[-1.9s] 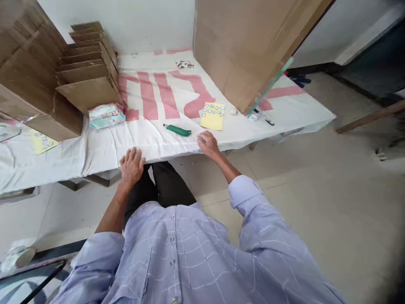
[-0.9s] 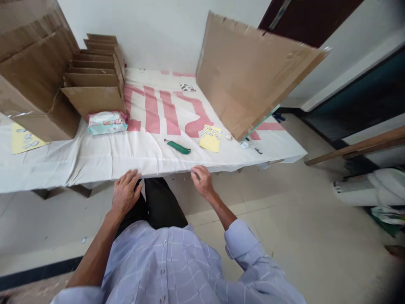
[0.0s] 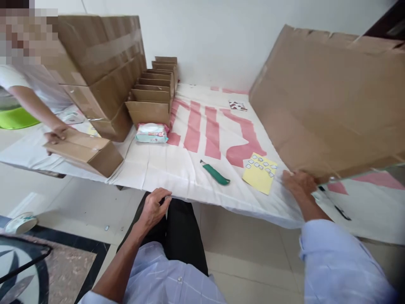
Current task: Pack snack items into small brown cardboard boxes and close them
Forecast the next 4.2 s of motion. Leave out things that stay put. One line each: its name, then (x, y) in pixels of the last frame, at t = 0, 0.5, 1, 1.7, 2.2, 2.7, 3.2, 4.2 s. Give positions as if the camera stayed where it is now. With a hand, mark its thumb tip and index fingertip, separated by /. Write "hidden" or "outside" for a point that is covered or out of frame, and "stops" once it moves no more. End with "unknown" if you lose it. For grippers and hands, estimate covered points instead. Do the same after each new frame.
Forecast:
small roll of clear tape: (237, 191) (175, 202) (153, 210) (161, 205) (146, 185) (139, 169) (147, 172) hidden
left hand: (170, 195)/(173, 196) (163, 208)/(170, 198) (135, 224)/(145, 204) (134, 223)/(144, 208) (128, 205)/(132, 199) (103, 229)/(100, 230) (101, 230)/(99, 231) (107, 229)/(103, 231)
right hand: (284, 162)/(295, 172) (161, 213)/(158, 205) (141, 221)/(143, 217) (138, 216)/(144, 212) (123, 191)/(133, 189) (121, 170)/(127, 170) (125, 170)/(128, 170) (129, 171)/(129, 171)

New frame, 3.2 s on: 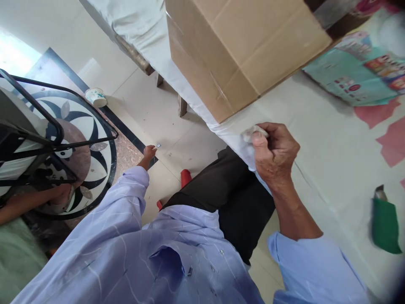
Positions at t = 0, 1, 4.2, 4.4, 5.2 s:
small roll of clear tape: (254, 135) hidden outside outside outside
small blue-edged white sticker: (158, 146) (160, 148) (293, 243) outside outside
left hand: (158, 148)/(155, 147) (160, 147)/(157, 146) (304, 261)/(274, 229) outside outside
right hand: (254, 131)/(252, 131) (258, 136)/(255, 134) outside outside outside

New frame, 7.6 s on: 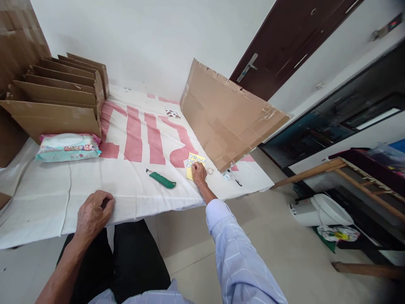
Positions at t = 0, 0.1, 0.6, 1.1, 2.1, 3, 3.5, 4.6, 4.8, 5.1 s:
left hand: (110, 200)/(110, 200) (110, 199)/(110, 200) (110, 199)/(110, 200) (110, 199)/(110, 200) (110, 198)/(110, 200) (111, 198)/(110, 200) (111, 198)/(111, 200) (123, 251)/(127, 245) (121, 249)/(124, 244) (113, 247)/(116, 244)
right hand: (193, 166)/(191, 166) (193, 166)/(190, 167) (192, 166)/(189, 167) (193, 166)/(189, 166) (191, 167)/(187, 167) (191, 168)/(188, 168) (208, 170)/(205, 167) (162, 176)/(161, 172) stops

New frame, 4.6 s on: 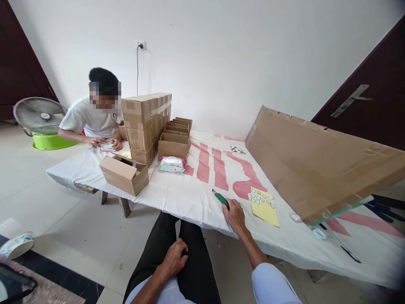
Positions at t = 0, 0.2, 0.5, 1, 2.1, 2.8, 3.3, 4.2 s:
teal and pink soft packet: (172, 165) (172, 165) (172, 165) (172, 165) (175, 167) (177, 177) (171, 163) (172, 157)
left hand: (184, 257)/(187, 253) (182, 254)/(184, 251) (179, 246)/(182, 245) (164, 203)/(168, 201) (168, 174)/(167, 164) (168, 182)/(170, 169) (172, 172)/(170, 170) (173, 167)/(173, 165)
right hand: (224, 204)/(223, 200) (225, 204)/(223, 199) (224, 204)/(223, 199) (223, 204)/(223, 199) (224, 205)/(223, 199) (182, 185)/(183, 175) (177, 173)/(177, 163) (220, 201)/(219, 196)

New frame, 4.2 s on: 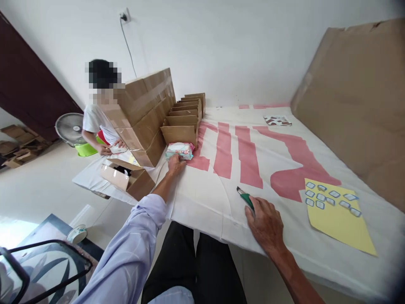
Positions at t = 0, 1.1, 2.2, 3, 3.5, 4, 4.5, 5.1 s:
small brown cardboard box with flaps: (128, 178) (139, 183) (183, 200) (180, 202) (179, 203) (178, 203) (180, 204) (178, 209)
left hand: (183, 162)/(182, 159) (117, 175)/(116, 172) (160, 203)/(164, 189) (161, 201)/(164, 187) (162, 209)/(164, 187) (162, 205)/(159, 192) (178, 194)/(173, 197) (157, 199)/(164, 202)
right hand: (249, 205)/(247, 197) (148, 219)/(140, 202) (206, 187)/(206, 187) (205, 189)/(202, 192) (194, 181)/(197, 184) (189, 186)/(191, 189) (192, 182)/(196, 186) (209, 200)/(209, 203)

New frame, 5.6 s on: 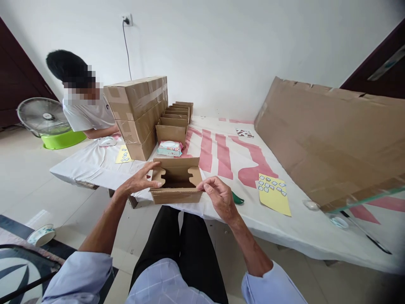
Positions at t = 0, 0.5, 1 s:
left hand: (162, 183)/(162, 164) (166, 188)/(161, 165) (190, 176)/(187, 175)
right hand: (204, 183)/(201, 188) (200, 177)/(197, 182) (191, 172)/(188, 174)

